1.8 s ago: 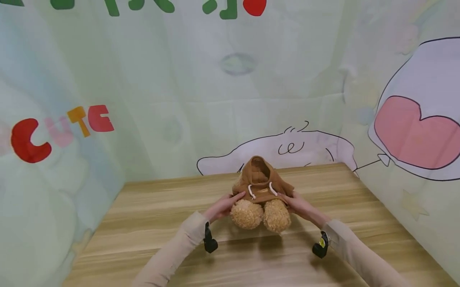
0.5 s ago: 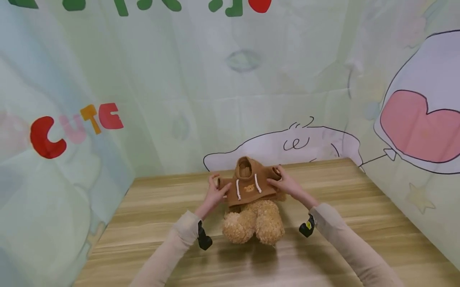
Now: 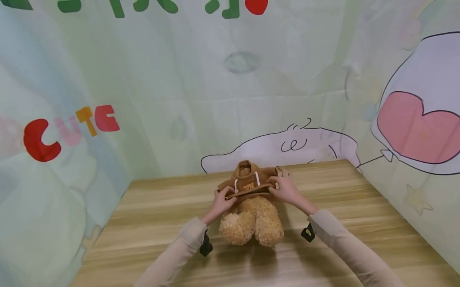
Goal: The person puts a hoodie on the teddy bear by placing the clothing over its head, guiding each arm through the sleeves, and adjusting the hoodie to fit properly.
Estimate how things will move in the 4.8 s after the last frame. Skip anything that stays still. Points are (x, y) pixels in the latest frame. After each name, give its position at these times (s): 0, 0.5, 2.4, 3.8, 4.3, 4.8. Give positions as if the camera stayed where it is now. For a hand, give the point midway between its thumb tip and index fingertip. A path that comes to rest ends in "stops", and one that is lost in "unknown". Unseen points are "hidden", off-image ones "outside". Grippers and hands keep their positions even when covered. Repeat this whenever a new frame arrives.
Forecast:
small brown hoodie: (248, 182) (250, 164) (270, 172) (235, 172) (238, 170) (255, 166)
tan teddy bear: (253, 211) (253, 211) (259, 217) (261, 219) (263, 221) (267, 221)
right hand: (259, 184) (254, 159) (254, 177) (263, 177) (267, 180) (268, 178)

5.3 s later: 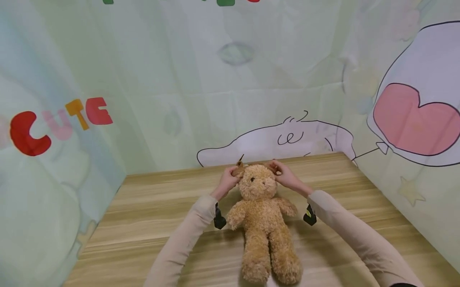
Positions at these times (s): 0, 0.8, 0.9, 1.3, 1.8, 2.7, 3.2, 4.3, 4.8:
small brown hoodie: (244, 166) (243, 175) (242, 175) (250, 177) (252, 175) (247, 186) (244, 181) (245, 188) (245, 173)
tan teddy bear: (264, 217) (262, 225) (262, 225) (260, 221) (263, 218) (251, 219) (254, 224) (261, 222) (268, 214)
left hand: (235, 175) (235, 182) (237, 184) (233, 190) (244, 191) (228, 195) (231, 193) (234, 198) unknown
right hand: (261, 173) (257, 180) (256, 180) (254, 185) (253, 192) (258, 190) (252, 181) unknown

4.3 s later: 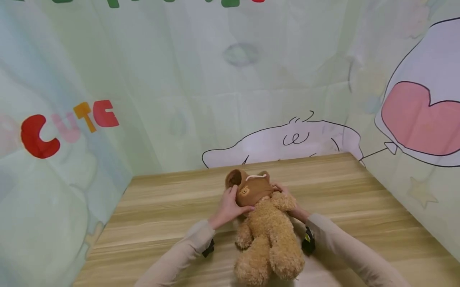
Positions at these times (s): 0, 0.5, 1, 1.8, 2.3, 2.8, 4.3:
small brown hoodie: (251, 189) (250, 174) (261, 179) (259, 185) (263, 187) (266, 190) (265, 185)
tan teddy bear: (267, 223) (274, 215) (267, 218) (273, 220) (273, 222) (274, 221) (272, 218)

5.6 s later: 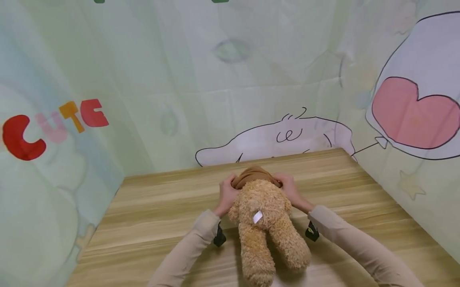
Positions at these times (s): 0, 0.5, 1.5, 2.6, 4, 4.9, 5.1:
small brown hoodie: (256, 175) (256, 182) (261, 192) (258, 194) (258, 195) stops
tan teddy bear: (262, 206) (260, 212) (263, 225) (267, 225) (260, 223) stops
left hand: (233, 185) (234, 185) (245, 195) (247, 195) (253, 180) (243, 178) (251, 179)
right hand: (264, 184) (260, 187) (257, 197) (252, 181) (259, 186) (266, 207) (265, 205)

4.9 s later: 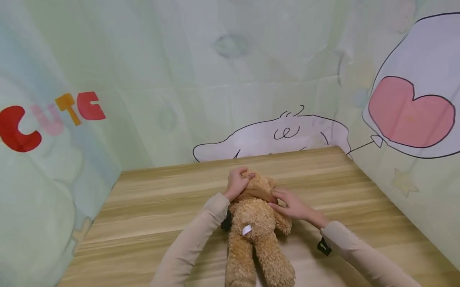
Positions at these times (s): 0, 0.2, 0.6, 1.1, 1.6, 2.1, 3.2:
small brown hoodie: (257, 192) (257, 194) (255, 191) (252, 182) stops
tan teddy bear: (254, 219) (255, 221) (256, 217) (254, 208) (259, 206) stops
left hand: (241, 175) (248, 175) (240, 177) (226, 192) (234, 188) (232, 191) (238, 186)
right hand: (263, 203) (261, 201) (261, 195) (264, 185) (264, 187) (257, 186) (255, 181)

